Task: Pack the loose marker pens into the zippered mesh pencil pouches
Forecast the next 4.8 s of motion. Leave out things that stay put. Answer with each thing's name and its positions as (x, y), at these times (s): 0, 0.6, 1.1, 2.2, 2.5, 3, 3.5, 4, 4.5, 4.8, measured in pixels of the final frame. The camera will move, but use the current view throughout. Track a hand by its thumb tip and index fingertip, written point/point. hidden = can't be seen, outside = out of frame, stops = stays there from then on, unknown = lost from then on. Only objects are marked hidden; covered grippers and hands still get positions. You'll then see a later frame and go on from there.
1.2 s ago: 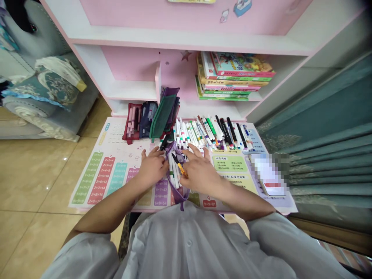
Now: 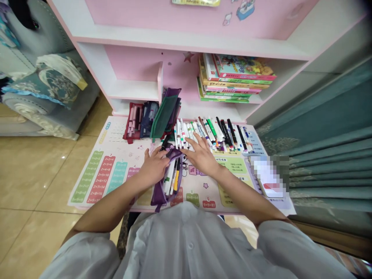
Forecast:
purple mesh pencil pouch: (167, 177) (163, 176) (168, 164) (163, 165) (161, 164) (161, 161) (165, 160) (164, 160) (165, 161) (168, 161)
yellow and black marker pen: (176, 179) (171, 181) hidden (156, 160) (155, 160) (156, 158) (161, 158) (159, 158) (159, 157) hidden
left hand: (164, 164)/(168, 167) (163, 160)/(166, 163) (167, 154)/(167, 156) (186, 161)/(181, 166) (185, 161)/(182, 163) (189, 162)/(185, 162) (190, 162)/(189, 164) (188, 161)/(186, 165) (187, 161)/(186, 166) (184, 160)/(183, 164)
right hand: (188, 154)/(182, 152) (186, 158)/(184, 159) (191, 160)/(191, 162) (188, 166)/(188, 169) (188, 166)/(188, 168) (189, 164)/(190, 167) (194, 164)/(193, 167) (192, 164)/(191, 166) (191, 164)/(192, 165) (193, 163)/(193, 164)

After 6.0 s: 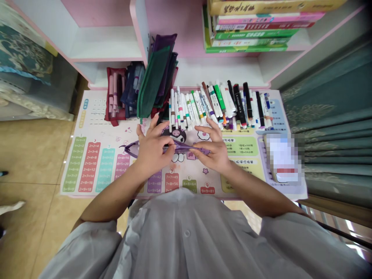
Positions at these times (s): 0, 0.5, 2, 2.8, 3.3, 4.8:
purple mesh pencil pouch: (160, 148) (162, 147) (169, 146) (173, 145) (173, 145) (176, 144)
left hand: (173, 145)/(172, 150) (170, 144)/(169, 149) (165, 142)/(165, 148) (161, 141)/(161, 147) (160, 141)/(160, 147) (154, 139)/(154, 145)
right hand: (192, 149)/(192, 151) (193, 148)/(194, 150) (199, 147)/(202, 148) (203, 145)/(208, 146) (203, 145)/(209, 146) (205, 143)/(212, 144)

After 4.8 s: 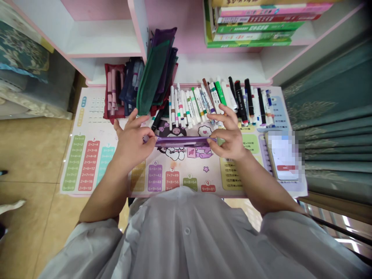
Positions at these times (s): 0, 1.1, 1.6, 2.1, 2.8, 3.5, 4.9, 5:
purple mesh pencil pouch: (176, 142) (178, 139) (178, 139) (178, 138) (176, 138) (173, 148) (114, 93) (111, 90)
left hand: (154, 137)/(154, 143) (147, 135)/(147, 139) (143, 132)/(142, 135) (139, 132)/(139, 135) unknown
right hand: (206, 141)/(212, 142) (209, 139)/(214, 141) (208, 139)/(215, 141) (209, 139)/(216, 141) (208, 140)/(215, 142) (210, 141)/(208, 143) (203, 133)/(202, 132) (202, 133)/(201, 133)

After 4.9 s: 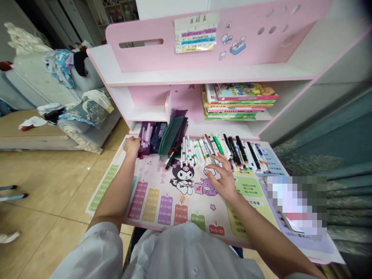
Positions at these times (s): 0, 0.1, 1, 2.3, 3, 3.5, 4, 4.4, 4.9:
green mesh pencil pouch: (170, 136) (170, 136) (170, 136) (174, 136) (200, 155) (203, 166) (200, 170) (201, 176) (200, 177)
right hand: (207, 170)/(206, 169) (207, 170)/(206, 169) (207, 170)/(206, 169) (208, 169)/(207, 168) (237, 159)/(219, 161) (226, 167)/(224, 166) (224, 169)/(225, 172) (224, 179)/(221, 174) (182, 189)/(185, 183)

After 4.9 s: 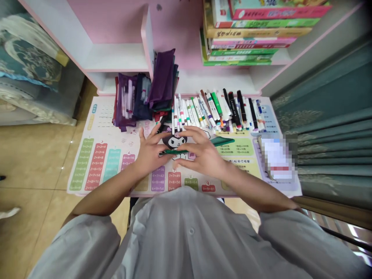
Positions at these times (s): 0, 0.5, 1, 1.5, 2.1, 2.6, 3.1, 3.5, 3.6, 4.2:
right hand: (174, 161)/(177, 153) (171, 151)/(171, 154) (182, 150)/(182, 155) (184, 151)/(184, 156) (185, 151)/(186, 157) (185, 151)/(186, 157) (187, 150)/(188, 157) stops

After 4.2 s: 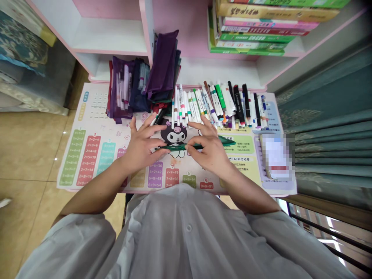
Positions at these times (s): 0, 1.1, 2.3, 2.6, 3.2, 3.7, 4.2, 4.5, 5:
green mesh pencil pouch: (198, 145) (193, 145) (189, 145) (187, 146) (185, 145) (183, 145) stops
left hand: (169, 150)/(164, 150) (165, 147)/(157, 148) (159, 146)/(153, 147) (156, 145)/(151, 148) (154, 145)/(150, 146) (154, 145)/(149, 146) (153, 144)/(147, 147) (152, 145)/(146, 147) (150, 144)/(143, 147)
right hand: (189, 146)/(189, 152) (190, 144)/(191, 151) (191, 144)/(193, 150) (192, 143)/(194, 150) (193, 143)/(195, 150) (195, 143)/(197, 149) (195, 142)/(198, 149) stops

